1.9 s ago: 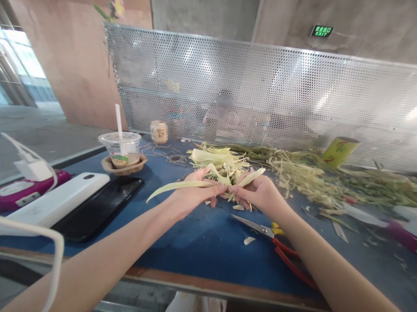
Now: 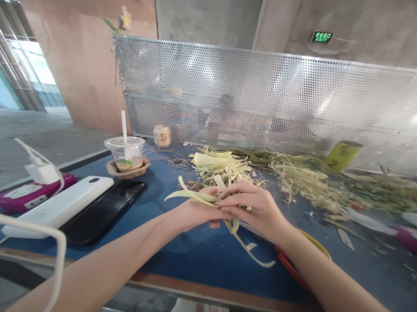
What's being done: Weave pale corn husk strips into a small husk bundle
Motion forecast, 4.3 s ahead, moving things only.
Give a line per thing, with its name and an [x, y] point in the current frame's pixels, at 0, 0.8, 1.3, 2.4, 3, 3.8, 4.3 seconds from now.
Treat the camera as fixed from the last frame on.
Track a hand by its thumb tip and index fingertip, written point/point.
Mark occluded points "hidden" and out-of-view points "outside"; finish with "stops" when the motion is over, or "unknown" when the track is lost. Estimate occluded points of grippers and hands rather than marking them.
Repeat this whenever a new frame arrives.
pale corn husk strip bundle: [225, 206] [228, 204] [232, 207] [230, 199] [224, 206] [227, 203] [229, 210]
left hand: [242, 210]/[232, 205] [244, 214]/[245, 201] [240, 202]/[237, 213] [234, 196]/[230, 180] [226, 197]/[225, 180] [228, 196]/[213, 174] [227, 201]/[218, 181]
right hand: [227, 205]/[219, 209] [226, 200]/[219, 185] [232, 196]/[225, 188] [238, 195]/[239, 163] [234, 212]/[222, 218] [238, 287]/[224, 208] [239, 218]/[229, 216]

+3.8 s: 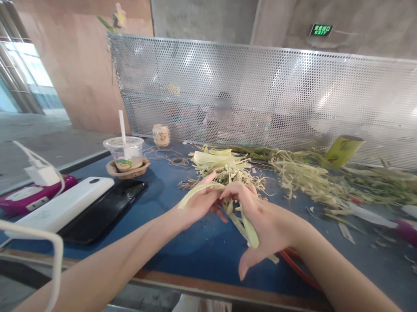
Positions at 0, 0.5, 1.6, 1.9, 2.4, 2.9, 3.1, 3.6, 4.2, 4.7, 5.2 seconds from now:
pale corn husk strip bundle: [227, 200] [229, 207] [226, 208] [226, 209] [224, 210] [224, 211] [224, 212] [225, 213] [222, 209] [220, 209] [218, 208]
left hand: [228, 194]/[212, 172] [227, 198]/[218, 178] [225, 203]/[224, 181] [228, 202]/[231, 187] [230, 203]/[228, 184] [231, 190]/[230, 181] [228, 198]/[227, 180] [232, 194]/[230, 187] [227, 193]/[226, 189] [222, 203]/[218, 187] [218, 202]/[221, 194]
right hand: [239, 282]/[224, 205] [239, 215]/[229, 213] [235, 212]/[230, 221] [233, 213]/[230, 223] [231, 221]/[231, 228] [230, 217]/[235, 221] [230, 220]/[236, 229] [232, 220]/[238, 234] [231, 218]/[232, 229] [229, 217]/[233, 227] [228, 225]/[225, 223]

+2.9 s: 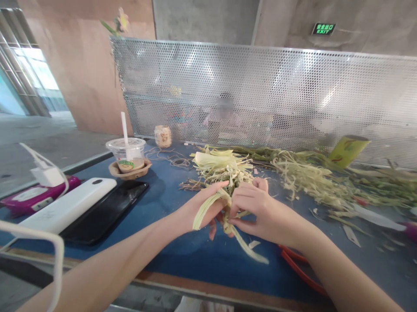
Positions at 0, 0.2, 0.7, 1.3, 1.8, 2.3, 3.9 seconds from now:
pale corn husk strip bundle: [225, 212] [225, 213] [226, 214] [223, 210] [221, 210] [219, 209] [221, 204]
left hand: [232, 192]/[231, 182] [229, 199]/[228, 181] [233, 195]/[231, 188] [228, 194]/[227, 190] [223, 204]/[219, 188] [219, 203]/[223, 195] [229, 187]/[231, 188]
right hand: [231, 218]/[236, 223] [231, 222]/[237, 231] [233, 222]/[239, 236] [232, 220]/[234, 230] [230, 218]/[234, 229] [228, 227]/[226, 224] [224, 223]/[224, 231]

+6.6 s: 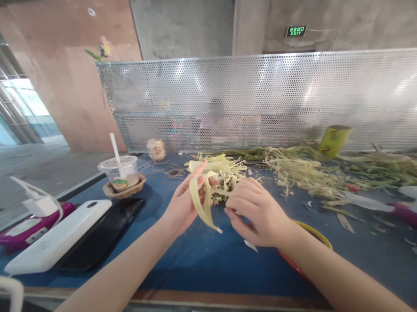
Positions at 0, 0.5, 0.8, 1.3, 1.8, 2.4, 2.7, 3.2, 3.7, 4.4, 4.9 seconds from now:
pale corn husk strip bundle: [207, 189] [211, 190] [212, 186] [222, 187] [225, 186] [227, 189] [231, 187] [224, 192] [220, 197] [224, 196] [219, 200]
left hand: [205, 176]/[204, 162] [210, 180]/[201, 162] [206, 178]/[193, 159] [227, 198]/[201, 160] [228, 203]/[210, 165] [227, 203]/[208, 169] [230, 209]/[212, 171] [219, 190]/[202, 163] [224, 195]/[201, 164] [230, 204]/[208, 172] [229, 208]/[204, 169]
right hand: [229, 208]/[230, 215] [226, 200]/[230, 203] [229, 196]/[226, 194] [223, 192]/[219, 192] [229, 183]/[227, 192] [234, 178]/[232, 184] [244, 168]/[242, 177] [228, 186]/[228, 187] [225, 191]/[227, 192] [234, 179]/[235, 183] [222, 200]/[215, 199]

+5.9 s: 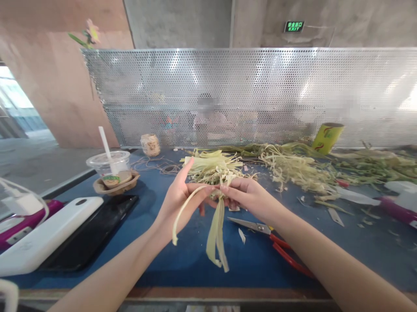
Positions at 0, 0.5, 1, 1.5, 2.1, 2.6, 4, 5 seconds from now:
pale corn husk strip bundle: [219, 192] [219, 193] [218, 191] [219, 192] [214, 189] [215, 189] [212, 186] [211, 184]
left hand: [216, 186]/[190, 158] [214, 184]/[193, 157] [208, 177]/[190, 157] [217, 188]/[208, 165] [218, 189]/[196, 164] [220, 194]/[194, 160] [219, 190]/[194, 161] [214, 183]/[190, 157]
right hand: [217, 190]/[224, 203] [217, 192]/[212, 193] [218, 194]/[218, 193] [219, 193]/[224, 197] [220, 196]/[234, 200] [229, 191]/[236, 198] [225, 192]/[226, 201] [233, 187]/[237, 194]

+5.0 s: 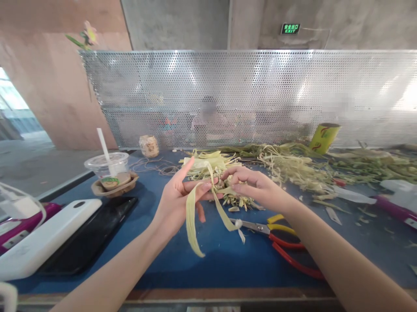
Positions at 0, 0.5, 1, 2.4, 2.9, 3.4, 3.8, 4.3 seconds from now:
pale corn husk strip bundle: [210, 185] [218, 193] [221, 188] [221, 197] [221, 198] [222, 197] [219, 192] [220, 194]
left hand: [213, 184]/[189, 158] [219, 191]/[189, 160] [220, 200]/[193, 153] [226, 210]/[197, 165] [228, 215]/[203, 167] [226, 219]/[207, 166] [223, 198]/[203, 164] [226, 196]/[208, 165]
right hand: [232, 187]/[236, 194] [217, 196]/[214, 181] [221, 186]/[217, 191] [219, 208]/[217, 206] [218, 212]/[220, 217] [222, 198]/[219, 207] [225, 186]/[213, 182] [226, 186]/[215, 191]

